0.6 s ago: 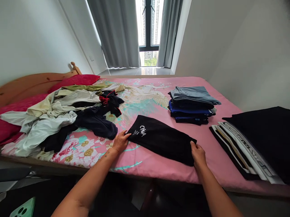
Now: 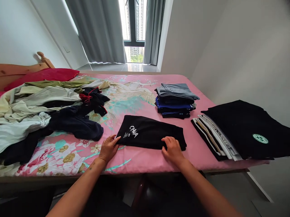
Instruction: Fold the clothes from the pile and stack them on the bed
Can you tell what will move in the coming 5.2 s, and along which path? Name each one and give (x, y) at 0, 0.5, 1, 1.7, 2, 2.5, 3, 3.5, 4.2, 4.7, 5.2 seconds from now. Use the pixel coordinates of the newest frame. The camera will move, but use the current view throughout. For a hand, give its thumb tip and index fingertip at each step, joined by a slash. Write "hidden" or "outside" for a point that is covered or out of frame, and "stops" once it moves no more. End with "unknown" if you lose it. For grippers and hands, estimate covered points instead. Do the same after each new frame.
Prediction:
black shorts with white CHINA print: (152, 133) (152, 133) (150, 133) (142, 138) (143, 137) (141, 138) (145, 138) (144, 139) (143, 139) (144, 135) (143, 139)
left hand: (117, 143)/(120, 137) (116, 144)/(120, 138) (115, 143)/(119, 139) (112, 120)/(112, 118) (111, 146)/(112, 140) (112, 139)/(112, 136) (105, 150)/(106, 155) (105, 136)/(108, 138) (115, 122)/(115, 122) (123, 134)/(125, 128) (119, 130)/(120, 126)
right hand: (166, 145)/(164, 139) (167, 147)/(163, 144) (178, 145)/(172, 138) (174, 121)/(175, 116) (174, 135)/(174, 131) (165, 132)/(164, 129) (118, 158)/(114, 157) (111, 154)/(110, 154) (107, 156)/(105, 155) (130, 136)/(128, 132) (169, 122)/(170, 121)

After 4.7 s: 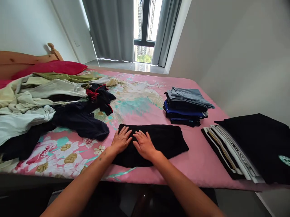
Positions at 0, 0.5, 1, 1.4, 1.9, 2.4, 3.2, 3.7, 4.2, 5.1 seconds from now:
black shorts with white CHINA print: (152, 141) (150, 144) (150, 145) (156, 118) (152, 142) (155, 140) (154, 139) (201, 137) (172, 151) (173, 146)
left hand: (130, 137)/(132, 131) (125, 132)/(126, 127) (129, 123)/(127, 119) (112, 115)/(114, 114) (110, 152)/(117, 147) (131, 133)/(133, 129) (152, 142)/(152, 133) (163, 149)/(161, 137) (106, 151)/(103, 143) (108, 148)/(105, 142)
right hand: (138, 141)/(136, 136) (179, 129)/(179, 128) (178, 134)/(176, 133) (196, 125)/(193, 121) (189, 156)/(182, 151) (173, 151)/(172, 143) (181, 141)/(180, 143) (241, 116)/(226, 108) (146, 126)/(150, 117) (180, 140)/(180, 135)

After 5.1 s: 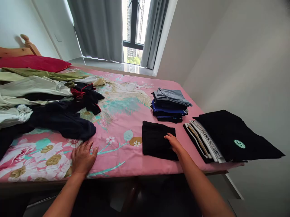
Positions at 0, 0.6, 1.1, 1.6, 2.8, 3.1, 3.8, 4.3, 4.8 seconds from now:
black shorts with white CHINA print: (159, 140) (160, 139) (162, 140) (166, 140) (141, 133) (135, 138) (136, 138) (135, 137) (142, 141)
left hand: (96, 147)/(92, 141) (96, 147)/(92, 141) (96, 146)/(92, 141) (121, 149)/(120, 140) (152, 154)/(149, 152) (148, 166)/(150, 168) (121, 145)/(115, 137) (136, 150)/(139, 152) (151, 157)/(154, 154)
right hand: (165, 135)/(165, 131) (165, 134)/(165, 127) (156, 135)/(158, 130) (179, 155)/(175, 154) (142, 124)/(141, 121) (159, 136)/(158, 133) (157, 137)/(160, 133) (145, 147)/(146, 145) (163, 139)/(162, 136)

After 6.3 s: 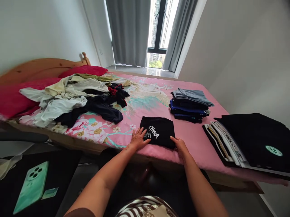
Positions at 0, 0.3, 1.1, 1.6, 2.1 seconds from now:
black shorts with white CHINA print: (158, 131) (158, 131) (158, 129) (159, 130) (164, 136)
left hand: (150, 140)/(147, 130) (150, 140)/(147, 131) (143, 133)/(142, 130) (157, 140)/(163, 144) (146, 130)/(152, 134)
right hand: (170, 137)/(171, 139) (170, 137)/(171, 139) (169, 135)/(169, 136) (171, 137)/(169, 133) (178, 142)/(175, 139)

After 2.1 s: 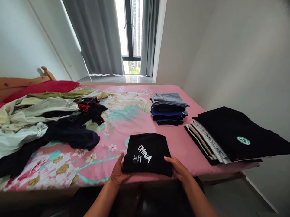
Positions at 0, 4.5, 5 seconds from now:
black shorts with white CHINA print: (148, 154) (168, 101) (168, 101)
navy blue T-shirt: (72, 131) (147, 147) (132, 154)
left hand: (127, 153)/(134, 155) (128, 167)/(119, 154) (64, 184)/(68, 177)
right hand: (164, 158)/(161, 154) (183, 155)/(188, 150) (201, 164)/(199, 159)

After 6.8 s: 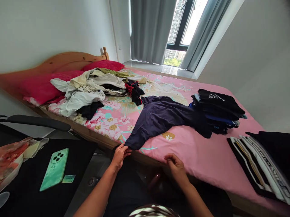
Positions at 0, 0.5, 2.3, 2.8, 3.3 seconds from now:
navy blue T-shirt: (165, 116) (165, 115) hidden hidden (170, 137)
left hand: (129, 147)/(129, 145) (133, 137)/(135, 134) unknown
right hand: (167, 159)/(166, 158) (137, 164)/(135, 145) unknown

